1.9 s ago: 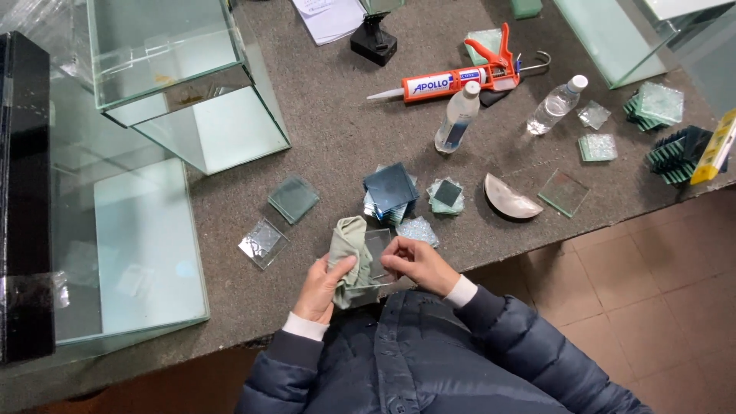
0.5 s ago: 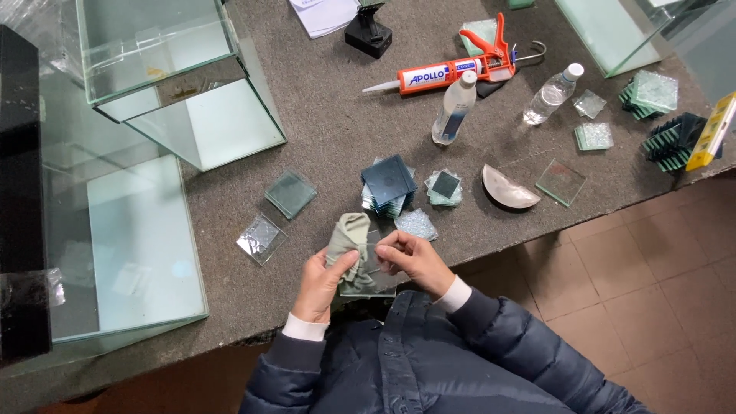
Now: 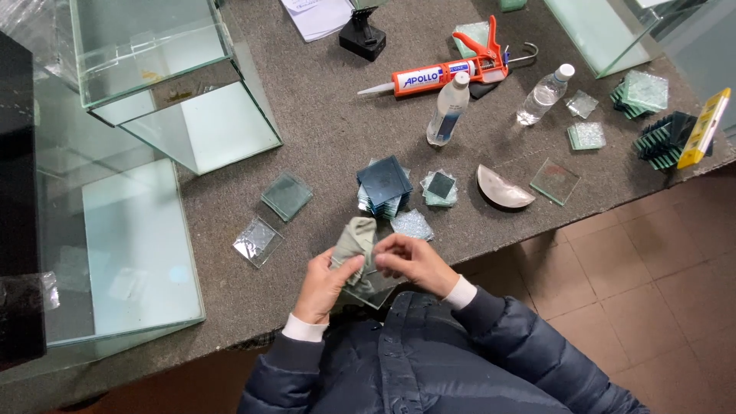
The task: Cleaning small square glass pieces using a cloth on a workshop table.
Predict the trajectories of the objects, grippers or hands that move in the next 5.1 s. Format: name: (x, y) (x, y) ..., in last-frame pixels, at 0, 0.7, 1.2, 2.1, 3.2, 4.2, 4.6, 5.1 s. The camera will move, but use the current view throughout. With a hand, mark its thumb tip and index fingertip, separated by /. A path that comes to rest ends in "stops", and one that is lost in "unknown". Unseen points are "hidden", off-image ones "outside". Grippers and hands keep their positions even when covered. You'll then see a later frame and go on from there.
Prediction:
right hand: (373, 260)/(374, 254) (378, 248)/(379, 248) (380, 251)/(380, 247) (378, 261)/(378, 258) (385, 249)/(383, 248) (381, 261)/(382, 257) stops

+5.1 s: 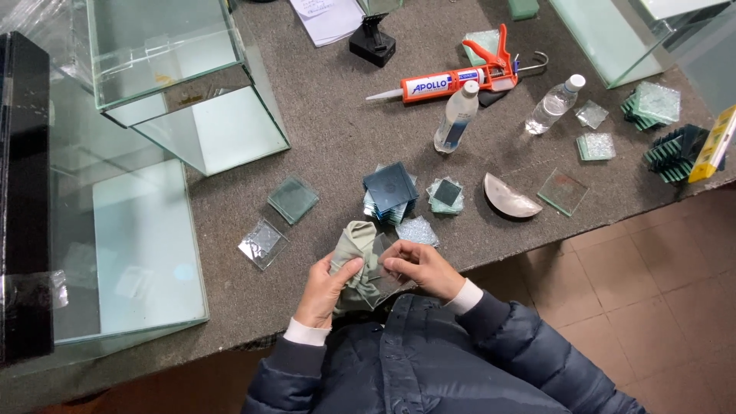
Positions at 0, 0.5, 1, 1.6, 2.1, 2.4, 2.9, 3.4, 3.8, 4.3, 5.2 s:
pale green cloth: (355, 260) (354, 256) (355, 261) (317, 272) (270, 277) (277, 259) (305, 258) (301, 267) (295, 274) (288, 279) (290, 269)
clear square glass piece: (377, 278) (374, 272) (376, 278) (336, 281) (307, 271) (327, 265) (336, 249) (312, 257) (307, 270) (308, 274) (324, 269)
left hand: (366, 261)/(359, 248) (363, 256)/(358, 246) (364, 262)/(360, 252) (324, 265)/(322, 255) (248, 261)/(249, 255) (297, 296)/(313, 264) (299, 290)/(316, 269) (268, 239)/(307, 234) (297, 267)/(305, 256) (296, 264)/(299, 264) (299, 313)/(309, 271)
right hand: (383, 263)/(378, 261) (384, 255)/(381, 251) (391, 255)/(389, 249) (344, 264)/(342, 263) (323, 260)/(320, 258) (331, 258)/(327, 259) (352, 237)/(348, 237) (327, 238)/(325, 239) (315, 251)/(316, 244) (312, 263)/(313, 256) (331, 253)/(330, 254)

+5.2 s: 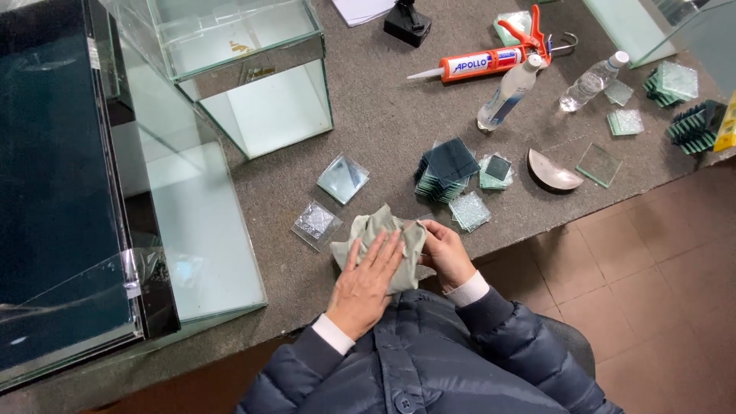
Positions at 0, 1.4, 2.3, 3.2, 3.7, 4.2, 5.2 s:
pale green cloth: (379, 244) (391, 241) (369, 251) (354, 277) (346, 285) (350, 276) (342, 281)
clear square glass piece: (405, 245) (403, 236) (389, 247) (351, 178) (339, 181) stops
left hand: (389, 287)/(404, 244) (405, 281)/(409, 236) (336, 229)/(374, 222) (315, 254)/(349, 243) (293, 289)/(322, 272) (300, 281)/(330, 263) (288, 289)/(317, 269)
right hand: (413, 228)/(408, 230) (423, 226)/(420, 223) (401, 226)/(396, 223) (370, 177)/(370, 179) (343, 160)/(347, 161) (355, 197)/(322, 160) (353, 194)/(337, 171)

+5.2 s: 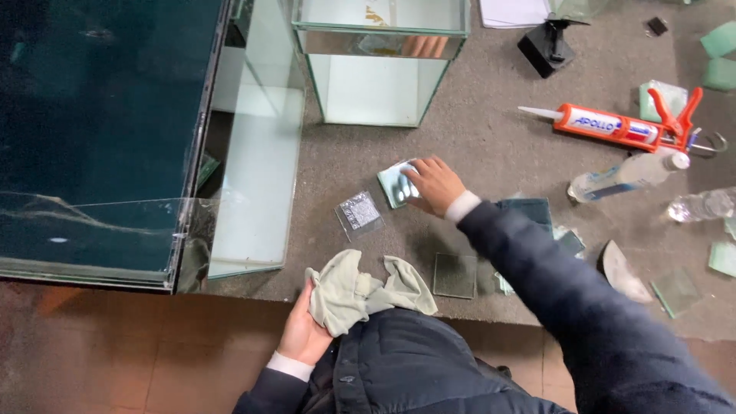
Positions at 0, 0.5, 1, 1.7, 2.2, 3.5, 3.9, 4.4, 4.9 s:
pale green cloth: (362, 291) (387, 281) (380, 289) (366, 293) (381, 290) (401, 301) (403, 305) (402, 298) (406, 320)
clear square glass piece: (454, 276) (454, 276) (453, 275) (454, 279) (454, 297) (421, 297) (430, 305) (434, 302) (445, 331)
left hand: (309, 276)/(343, 266) (350, 251)/(378, 253) (346, 254)/(373, 259) (331, 260)/(360, 266) (356, 259)/(379, 265) (413, 294)/(415, 277) (415, 298)/(419, 283) (409, 286)/(411, 273) (415, 312)/(418, 293)
right hand: (406, 201)/(402, 172) (447, 285)/(484, 266) (450, 286)/(464, 251) (457, 290)/(454, 244) (464, 299)/(472, 295) (431, 301)/(425, 290) (436, 306)/(428, 299) (441, 302)/(436, 293) (448, 313)/(447, 315)

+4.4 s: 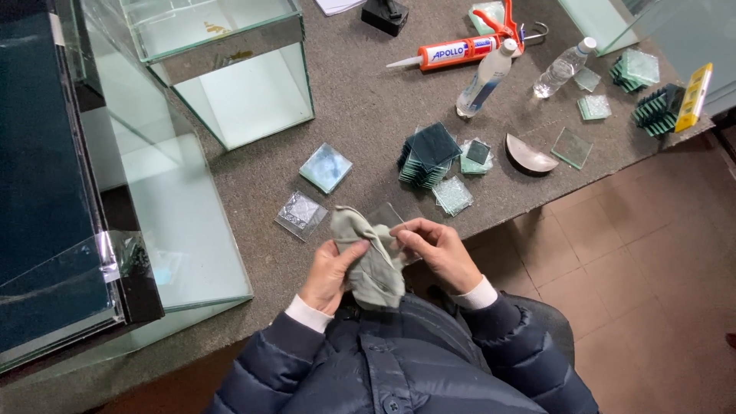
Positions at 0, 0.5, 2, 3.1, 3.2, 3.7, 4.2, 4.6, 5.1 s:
pale green cloth: (369, 258) (380, 272) (373, 260) (365, 252) (365, 250) (351, 250) (360, 262) (368, 263) (367, 266)
clear square glass piece: (385, 232) (403, 247) (380, 236) (380, 253) (380, 251) (372, 232) stops
left hand: (368, 243)/(366, 234) (382, 259)/(379, 246) (372, 256)/(368, 246) (354, 244)/(347, 232) (352, 242)/(347, 231) (351, 238)/(348, 231) (365, 252)/(361, 239) (363, 258)/(359, 245) (365, 261)/(361, 248)
right hand: (396, 234)/(389, 232) (404, 239)/(406, 242) (394, 231)/(389, 231) (406, 240)/(394, 240) (405, 243)/(394, 236) (369, 267)/(379, 242) (384, 239)/(381, 240) (386, 237)/(381, 236) (387, 245)/(385, 246)

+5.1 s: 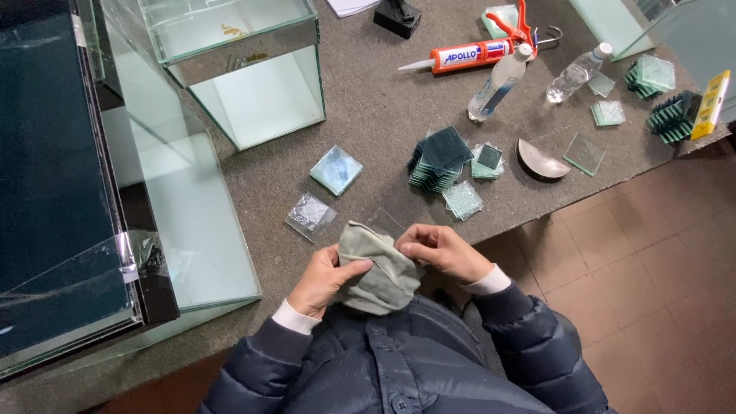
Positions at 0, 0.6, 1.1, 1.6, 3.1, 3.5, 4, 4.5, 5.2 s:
pale green cloth: (376, 269) (383, 270) (375, 272) (385, 273) (386, 284) (389, 277) (426, 262) (463, 239) (403, 231)
clear square glass piece: (384, 238) (394, 247) (380, 252) (390, 258) (400, 257) (402, 251) (435, 235) (462, 212) (461, 177)
left hand: (375, 265)/(370, 251) (385, 273)/(382, 256) (376, 269)/(375, 251) (382, 274)/(380, 255) (387, 289)/(386, 266) (393, 282)/(391, 260) (431, 259)/(425, 241) (452, 230)/(443, 218) (378, 227)/(368, 218)
right hand: (397, 249)/(396, 250) (407, 246)/(404, 248) (396, 268)/(398, 267) (404, 253)/(403, 251) (414, 255)/(412, 256) (418, 258)/(414, 256) (448, 246)/(446, 249) (482, 214)/(479, 217) (457, 182)/(448, 189)

